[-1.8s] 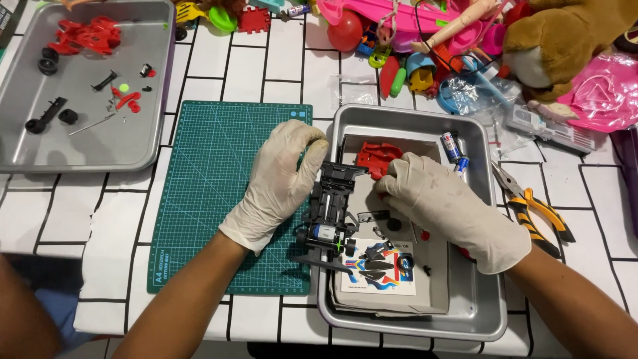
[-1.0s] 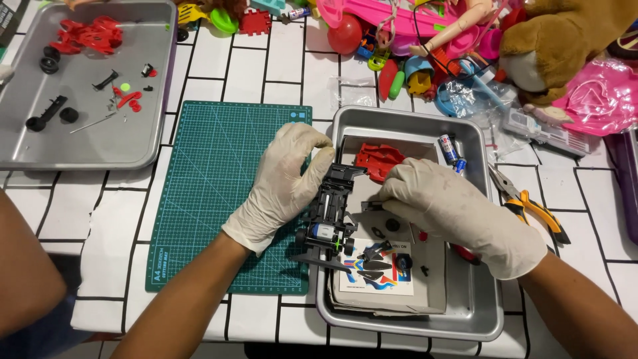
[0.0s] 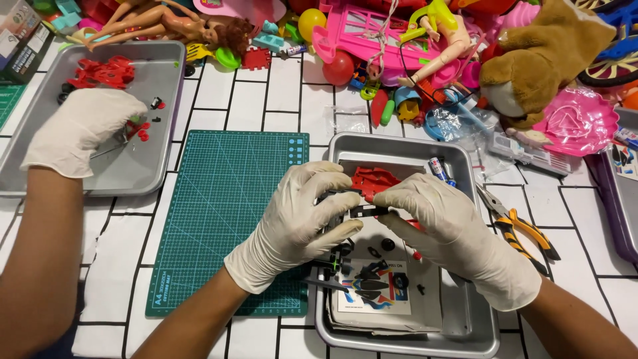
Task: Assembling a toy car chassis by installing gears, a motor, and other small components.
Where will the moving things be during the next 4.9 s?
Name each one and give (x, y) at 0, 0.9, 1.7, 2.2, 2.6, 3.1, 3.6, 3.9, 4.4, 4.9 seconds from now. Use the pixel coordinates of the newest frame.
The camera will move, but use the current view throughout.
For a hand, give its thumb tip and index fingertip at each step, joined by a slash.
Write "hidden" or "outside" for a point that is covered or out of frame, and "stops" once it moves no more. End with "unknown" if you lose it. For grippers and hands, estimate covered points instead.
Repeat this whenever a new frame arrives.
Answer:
black toy car chassis with motor: (335, 244) (329, 244) (335, 246) (328, 238) (330, 243) (331, 248) (330, 235) stops
small flat black plastic cover: (369, 211) (364, 205) hidden hidden (358, 201) (362, 218) (365, 231) (371, 240) stops
left hand: (364, 222)/(359, 198) (355, 204)/(354, 192) (355, 201)/(359, 193) (334, 184)/(339, 173) (355, 201)/(357, 190) (362, 211)/(362, 198) (322, 178)/(317, 172) (329, 193)/(318, 185) (330, 197)/(318, 189) (331, 196)/(327, 180)
right hand: (383, 211)/(374, 201) (377, 210)/(367, 192) (374, 209)/(372, 193) (386, 254)/(381, 243) (393, 230)/(387, 214) (372, 210)/(365, 203) (379, 233)/(379, 228) (380, 223)/(379, 217) (369, 212)/(359, 191) (370, 204)/(363, 191)

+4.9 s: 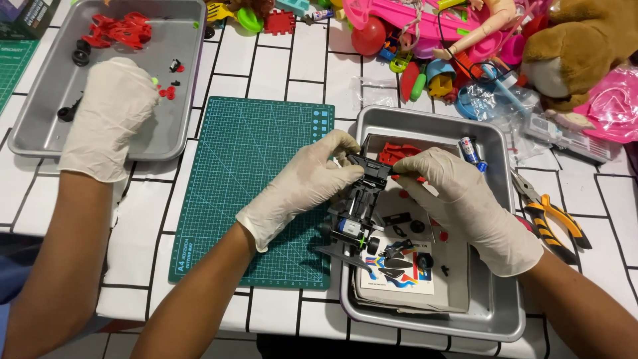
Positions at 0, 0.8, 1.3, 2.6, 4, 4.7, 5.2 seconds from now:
black toy car chassis with motor: (357, 207) (369, 207) (365, 201) (362, 189) (373, 196) stops
left hand: (362, 170)/(357, 153) (374, 181)/(379, 169) (373, 173)/(381, 166) (368, 158)/(371, 145) (375, 164)/(373, 160) (370, 163)/(374, 163) (374, 164)/(372, 166)
right hand: (399, 182)/(393, 167) (418, 177)/(415, 150) (436, 271)/(451, 259) (388, 152)/(379, 149) (400, 164)/(383, 163) (404, 163)/(376, 167) (420, 160)/(382, 166)

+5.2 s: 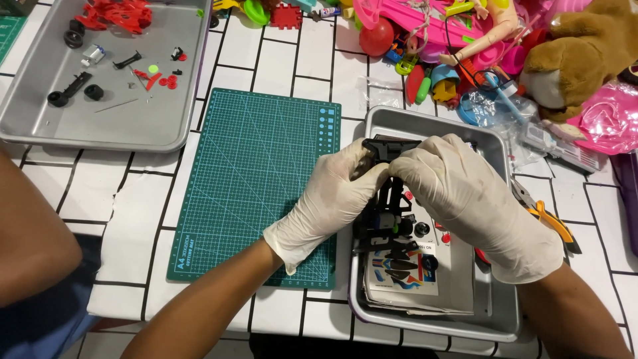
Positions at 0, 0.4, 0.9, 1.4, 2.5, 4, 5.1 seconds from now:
black toy car chassis with motor: (387, 197) (385, 195) (386, 193) (388, 194) (386, 192) (372, 188) (381, 194)
left hand: (390, 165)/(387, 167) (385, 164)/(390, 159) (386, 161)/(394, 151) (389, 162)/(399, 137) (386, 159)/(394, 139) (373, 157)/(380, 154) (383, 163)/(389, 154)
right hand: (434, 163)/(397, 168) (402, 166)/(404, 152) (418, 151)/(434, 102) (402, 168)/(404, 116) (391, 167)/(393, 126) (416, 158)/(418, 103) (390, 171)/(390, 136)

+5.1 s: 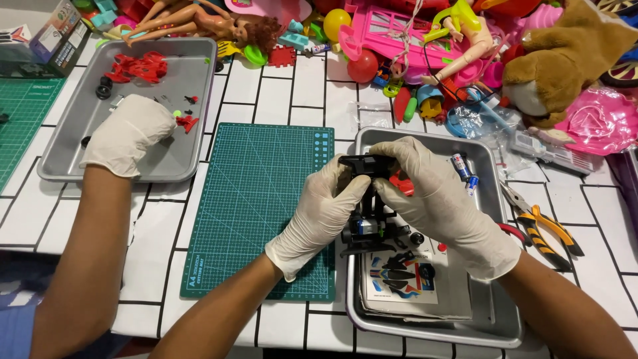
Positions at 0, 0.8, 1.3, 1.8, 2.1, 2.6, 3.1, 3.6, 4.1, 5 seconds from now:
right hand: (377, 184)/(373, 153) (379, 183)/(375, 152) (382, 185)/(374, 151) (372, 182)/(370, 159) (375, 182)/(370, 159) (373, 180)/(369, 158) (373, 184)/(368, 156) (373, 180)/(369, 156) (372, 180)/(368, 156) (382, 178)/(374, 140)

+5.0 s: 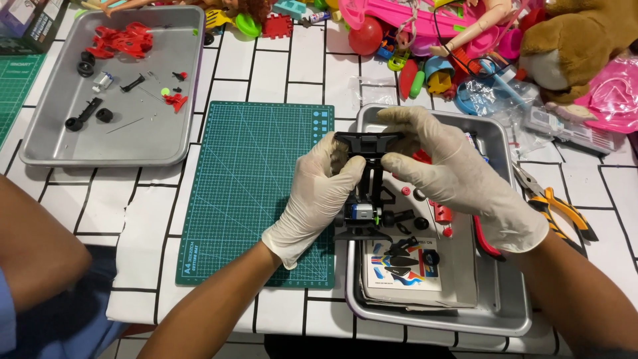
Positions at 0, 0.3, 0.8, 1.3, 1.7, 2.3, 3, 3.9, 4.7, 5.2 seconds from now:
black toy car chassis with motor: (366, 186) (364, 185) (360, 182) (359, 182) (353, 177) (358, 182) (361, 182) (357, 189) (363, 190) (363, 187)
small flat black plastic cover: (403, 216) (403, 216) (403, 216) (403, 216) (403, 216) (402, 212) (429, 181) (419, 181) (422, 168) (378, 161)
left hand: (360, 159)/(366, 153) (358, 158)/(360, 158) (352, 155)/(336, 165) (351, 153)/(344, 162) (345, 147)/(334, 159) (355, 152)/(353, 148) (365, 150)/(360, 151) (351, 151)/(358, 154) (355, 151)/(364, 158) (351, 149)/(364, 151)
right hand: (385, 160)/(377, 118) (398, 152)/(392, 107) (423, 143)/(420, 97) (431, 151)/(424, 125) (423, 193)/(414, 185) (410, 217)/(406, 204) (415, 190)/(409, 169) (419, 191)/(412, 173) (414, 175)/(419, 170) (372, 161)/(371, 156)

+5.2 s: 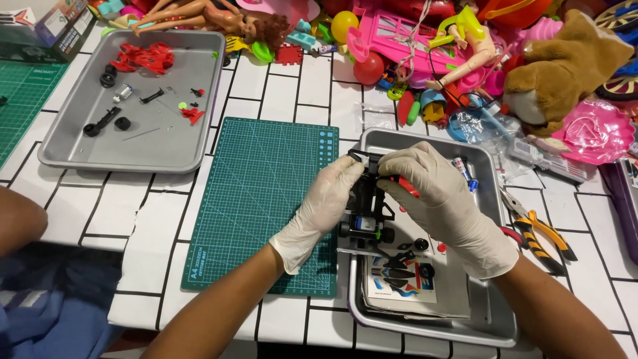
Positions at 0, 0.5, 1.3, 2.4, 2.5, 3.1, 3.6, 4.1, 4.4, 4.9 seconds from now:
small flat black plastic cover: (385, 177) (386, 181) hidden hidden hidden hidden (376, 174) (371, 170) stops
left hand: (356, 168)/(368, 171) (363, 167)/(379, 164) (367, 168)/(382, 177) (364, 168)/(378, 171) (365, 170)/(378, 173) (358, 173)/(367, 169) (361, 169)/(353, 186) (357, 176)/(356, 184) (358, 176)/(361, 179) (360, 172)/(365, 178)

